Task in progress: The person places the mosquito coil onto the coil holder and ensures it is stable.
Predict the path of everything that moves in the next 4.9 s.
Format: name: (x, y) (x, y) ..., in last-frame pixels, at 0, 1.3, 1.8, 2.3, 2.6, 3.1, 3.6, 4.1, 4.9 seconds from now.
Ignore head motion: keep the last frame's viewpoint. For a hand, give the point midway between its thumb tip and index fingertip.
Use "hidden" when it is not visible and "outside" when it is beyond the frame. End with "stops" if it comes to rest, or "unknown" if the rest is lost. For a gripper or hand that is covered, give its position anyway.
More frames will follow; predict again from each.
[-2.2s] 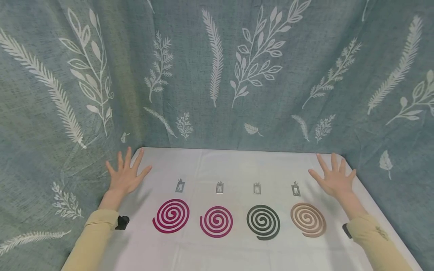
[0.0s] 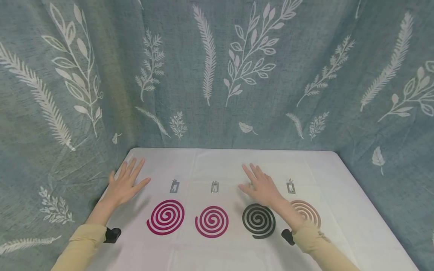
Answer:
left hand: (141, 168) (148, 177) (149, 183) (151, 191) (151, 196) (147, 206) (148, 208) (149, 207) (150, 204)
right hand: (233, 174) (209, 190) (201, 195) (192, 202) (187, 205) (180, 212) (176, 215) stops

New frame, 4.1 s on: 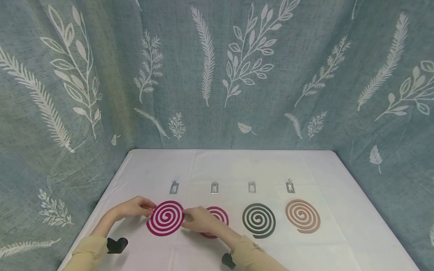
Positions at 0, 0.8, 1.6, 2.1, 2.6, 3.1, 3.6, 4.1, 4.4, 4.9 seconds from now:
magenta mosquito coil: (166, 218) (166, 216) (168, 209) (170, 202) (173, 195) (175, 190) (175, 187) (176, 185) (175, 183) (176, 181)
left hand: (149, 209) (150, 206) (150, 203) (152, 200) (154, 193) (154, 188) (156, 185) (156, 184) stops
right hand: (175, 217) (175, 215) (175, 206) (178, 198) (181, 193) (182, 189) (183, 188) stops

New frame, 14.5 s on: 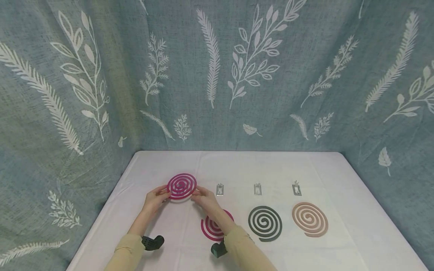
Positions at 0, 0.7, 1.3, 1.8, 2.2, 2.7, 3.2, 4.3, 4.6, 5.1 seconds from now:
left hand: (162, 188) (161, 188) (162, 188) (162, 188) (161, 188) (161, 189) (160, 189) (149, 182) (152, 178) (165, 177)
right hand: (186, 190) (186, 190) (187, 190) (187, 190) (187, 190) (188, 191) (188, 191) (188, 189) (188, 188) (196, 187)

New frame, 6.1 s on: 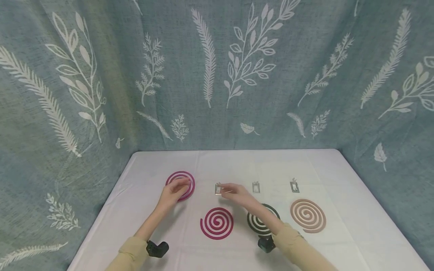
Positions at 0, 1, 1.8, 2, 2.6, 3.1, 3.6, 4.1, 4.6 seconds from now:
left hand: (182, 182) (195, 198) (199, 210) (198, 213) (199, 215) (199, 216) (200, 216) (199, 214) (198, 212)
right hand: (212, 188) (223, 204) (224, 214) (223, 216) (222, 217) stops

